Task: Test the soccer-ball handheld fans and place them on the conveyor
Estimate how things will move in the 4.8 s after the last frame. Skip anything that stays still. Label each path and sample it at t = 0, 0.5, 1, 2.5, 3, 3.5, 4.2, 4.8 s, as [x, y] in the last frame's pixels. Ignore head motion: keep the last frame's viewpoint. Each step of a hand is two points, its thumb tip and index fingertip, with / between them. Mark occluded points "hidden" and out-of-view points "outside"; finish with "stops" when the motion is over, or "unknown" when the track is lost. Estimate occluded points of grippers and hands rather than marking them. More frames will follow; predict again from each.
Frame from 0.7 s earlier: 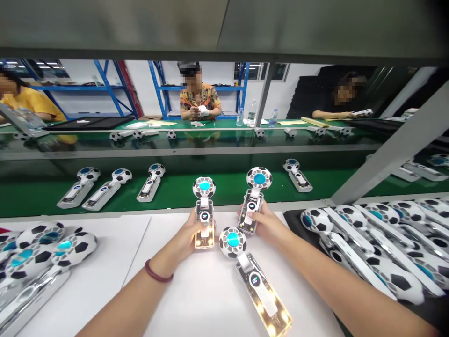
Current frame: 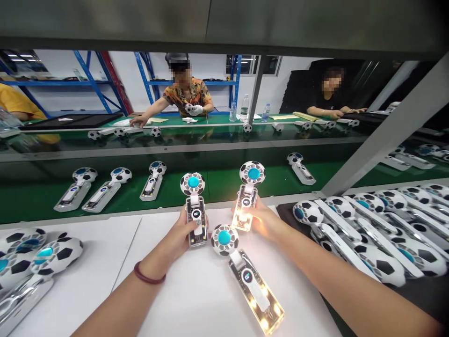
soccer-ball handheld fan: [195, 210] [195, 209] [194, 209] [167, 248] [167, 194] [166, 167] [220, 163] [220, 163]
soccer-ball handheld fan: [248, 197] [248, 195] [245, 195] hidden [278, 174] [282, 152] [246, 157] [246, 157]
soccer-ball handheld fan: [107, 189] [107, 189] [107, 189] [107, 189] [107, 189] [160, 185] [187, 183] [195, 207]
soccer-ball handheld fan: [154, 181] [154, 181] [154, 181] [154, 181] [154, 181] [154, 181] [222, 169] [243, 196]
left hand: [203, 220]/[198, 206] [202, 219]/[198, 206] [204, 223]/[197, 206] [145, 220]/[185, 200] unknown
right hand: [242, 209]/[243, 196] [241, 210]/[243, 193] [240, 214]/[243, 194] [256, 216]/[254, 203] unknown

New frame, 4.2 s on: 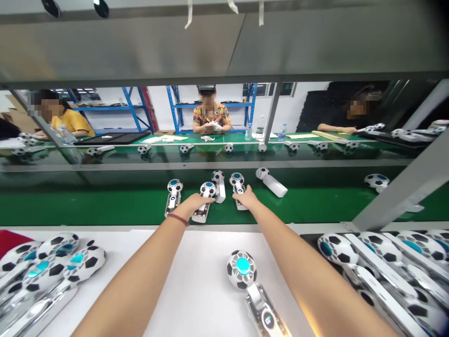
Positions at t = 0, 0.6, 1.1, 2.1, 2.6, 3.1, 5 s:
soccer-ball handheld fan: [203, 201] [212, 230] [209, 234] [208, 234] [208, 232] [208, 234] [210, 237]
soccer-ball handheld fan: [239, 190] [263, 226] [263, 227] [265, 226] [266, 225] [266, 225] [352, 231]
left hand: [214, 198]/[208, 200] [217, 226]/[210, 206] [215, 243]/[212, 233] [216, 248]/[213, 234] [214, 246]/[213, 230] stops
right hand: [232, 195]/[240, 190] [259, 210]/[261, 196] [256, 229]/[260, 218] [258, 235]/[260, 216] [262, 236]/[261, 215] [264, 238]/[262, 217] [301, 211]/[298, 203]

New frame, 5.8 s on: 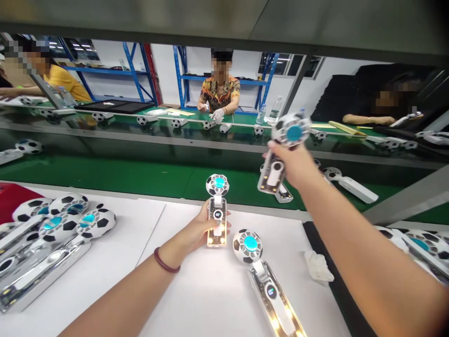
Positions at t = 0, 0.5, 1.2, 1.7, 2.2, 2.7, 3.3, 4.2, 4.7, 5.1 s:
soccer-ball handheld fan: [217, 212] [219, 211] [215, 213] [210, 218] [216, 225] [218, 225] [218, 225] [219, 225] [219, 224] [220, 219]
soccer-ball handheld fan: [282, 153] [317, 183] stops
soccer-ball handheld fan: [282, 192] [284, 184] [292, 193] [283, 204] [277, 204] [279, 203] [281, 202] [285, 204] [273, 187] [265, 176]
left hand: [223, 223]/[221, 204] [224, 224]/[221, 204] [217, 212]/[220, 206] [207, 198]/[220, 205] [214, 207]/[226, 216] [215, 207]/[227, 216] [216, 207]/[228, 217] [217, 207]/[229, 218] [219, 210]/[226, 217] [226, 228]/[224, 212]
right hand: [272, 143]/[280, 131] [273, 184]/[281, 175] [319, 165]/[286, 178] [279, 208]/[278, 198] [271, 215]/[273, 204] [272, 215]/[273, 204] [273, 217]/[275, 203] [277, 227]/[275, 202] unknown

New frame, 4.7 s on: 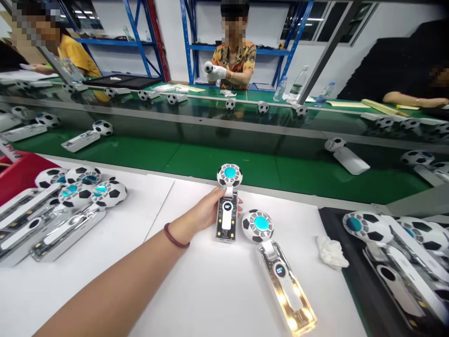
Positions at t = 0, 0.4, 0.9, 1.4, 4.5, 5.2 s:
soccer-ball handheld fan: [279, 268] [279, 268] [279, 268] [279, 268] hidden [300, 249]
soccer-ball handheld fan: [228, 203] [229, 198] [228, 197] [242, 202] hidden hidden
soccer-ball handheld fan: [332, 176] [356, 168] [389, 157] stops
soccer-ball handheld fan: [88, 137] [88, 137] [88, 137] [88, 137] [88, 137] [165, 173]
left hand: [228, 189]/[236, 197] [235, 207]/[234, 191] [238, 208]/[232, 187] [257, 226]/[249, 184] outside unknown

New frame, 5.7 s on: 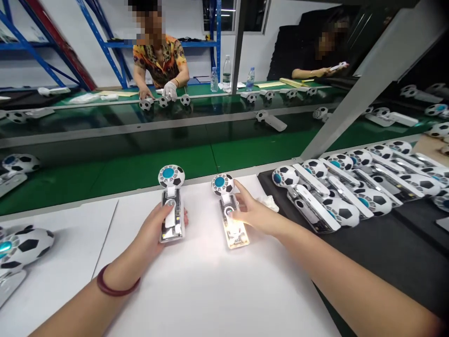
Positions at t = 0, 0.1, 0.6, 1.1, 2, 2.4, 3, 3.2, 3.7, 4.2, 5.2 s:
soccer-ball handheld fan: [158, 203] [168, 203] stops
right hand: [228, 215]/[235, 180] [230, 216]/[235, 179] [233, 218]/[234, 179] [232, 218]/[235, 180] [233, 223]/[233, 182] [233, 222]/[235, 183] [233, 224]/[235, 184] [234, 217]/[238, 184] [234, 217]/[239, 184] [232, 216]/[238, 184] [228, 217]/[230, 178]

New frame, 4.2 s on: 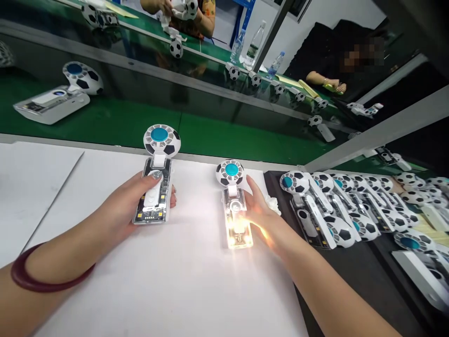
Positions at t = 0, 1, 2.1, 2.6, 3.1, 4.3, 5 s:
soccer-ball handheld fan: [156, 175] [156, 175] [146, 173] [103, 158] [99, 166] [132, 189] [137, 192]
soccer-ball handheld fan: [60, 95] [60, 95] [60, 95] [127, 90] hidden [182, 188] [185, 196]
left hand: [165, 176]/[167, 181] [162, 178]/[162, 180] [151, 184]/[148, 171] [116, 168]/[105, 153] [53, 140]/[123, 155] [142, 206]/[141, 177] [143, 213]/[140, 175]
right hand: [239, 212]/[247, 176] [231, 210]/[241, 167] [220, 205]/[214, 187] [119, 111]/[155, 90] [208, 72]/[177, 107] [186, 206]/[189, 177] [186, 214]/[185, 174]

